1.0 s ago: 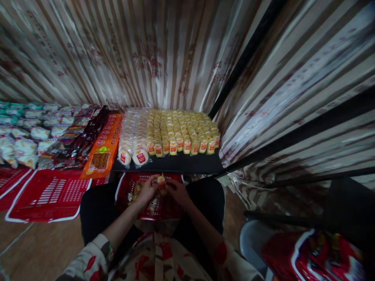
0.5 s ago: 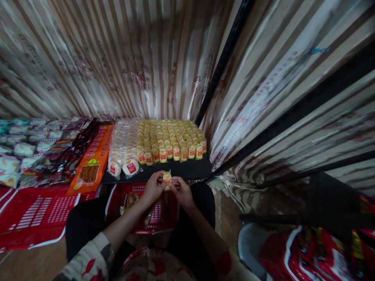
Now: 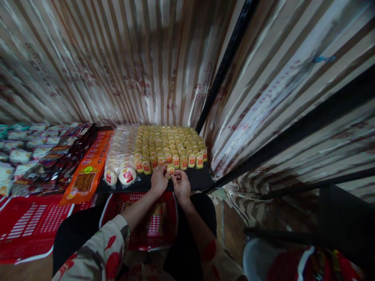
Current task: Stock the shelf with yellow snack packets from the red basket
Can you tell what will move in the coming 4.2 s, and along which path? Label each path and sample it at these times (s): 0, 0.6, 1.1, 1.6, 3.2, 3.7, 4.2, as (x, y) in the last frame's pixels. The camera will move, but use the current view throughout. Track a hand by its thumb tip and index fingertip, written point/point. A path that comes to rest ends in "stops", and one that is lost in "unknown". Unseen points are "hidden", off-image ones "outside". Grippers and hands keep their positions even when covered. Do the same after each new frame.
yellow snack packet: (170, 169) (170, 164) stops
right hand: (173, 175)/(174, 173) (173, 172)/(173, 170) (174, 173)/(172, 166) (172, 175)/(172, 165) unknown

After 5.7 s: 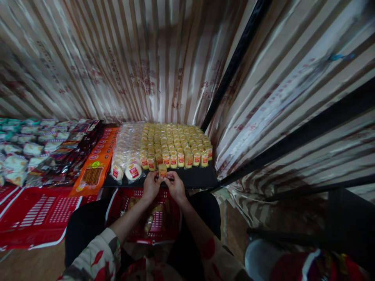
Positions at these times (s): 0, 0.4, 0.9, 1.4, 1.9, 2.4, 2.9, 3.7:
yellow snack packet: (162, 173) (160, 166) (160, 164) stops
left hand: (161, 177)/(160, 173) (158, 176)/(158, 171) (156, 173)/(157, 167) (155, 173)/(156, 165) (154, 173)/(154, 163) (157, 168)/(154, 165) (157, 167)/(155, 167) (163, 171)/(164, 162)
right hand: (165, 178)/(166, 176) (165, 172)/(165, 171) (163, 169)/(163, 168) (163, 168)/(162, 167) (162, 168)/(160, 166) (162, 168)/(161, 166) (165, 167)/(166, 160) (165, 168)/(168, 159)

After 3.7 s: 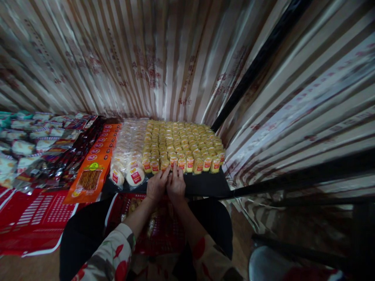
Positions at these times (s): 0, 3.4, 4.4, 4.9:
left hand: (168, 177)/(169, 167) (160, 208)/(163, 206) (170, 208)/(170, 206) (176, 209)/(174, 200)
right hand: (170, 174)/(173, 163) (163, 207)/(165, 202) (178, 212)/(173, 207) (180, 206)/(181, 195)

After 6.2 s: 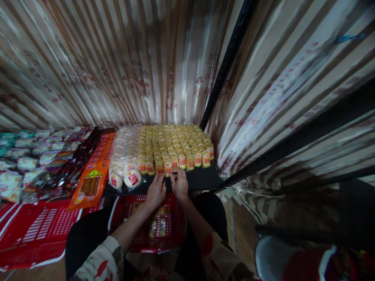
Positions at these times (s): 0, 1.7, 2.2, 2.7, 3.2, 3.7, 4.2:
yellow snack packet: hidden hidden hidden (159, 208) (166, 198) (178, 174) (176, 167)

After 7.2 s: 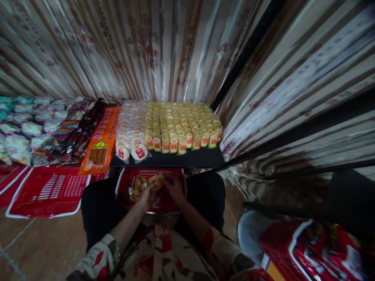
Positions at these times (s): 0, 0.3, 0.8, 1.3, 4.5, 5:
yellow snack packet: (159, 182) (162, 184) (174, 176) (189, 155) (191, 145) (191, 145)
right hand: (166, 181)/(166, 177) (171, 181)/(171, 173) (177, 182)/(175, 171) (191, 160)/(192, 152) unknown

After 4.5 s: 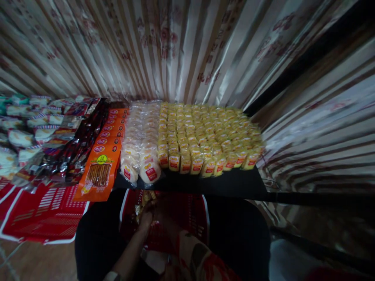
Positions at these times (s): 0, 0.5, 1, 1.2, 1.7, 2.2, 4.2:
yellow snack packet: hidden hidden (185, 198) (200, 189) (231, 169) (230, 161) (240, 164)

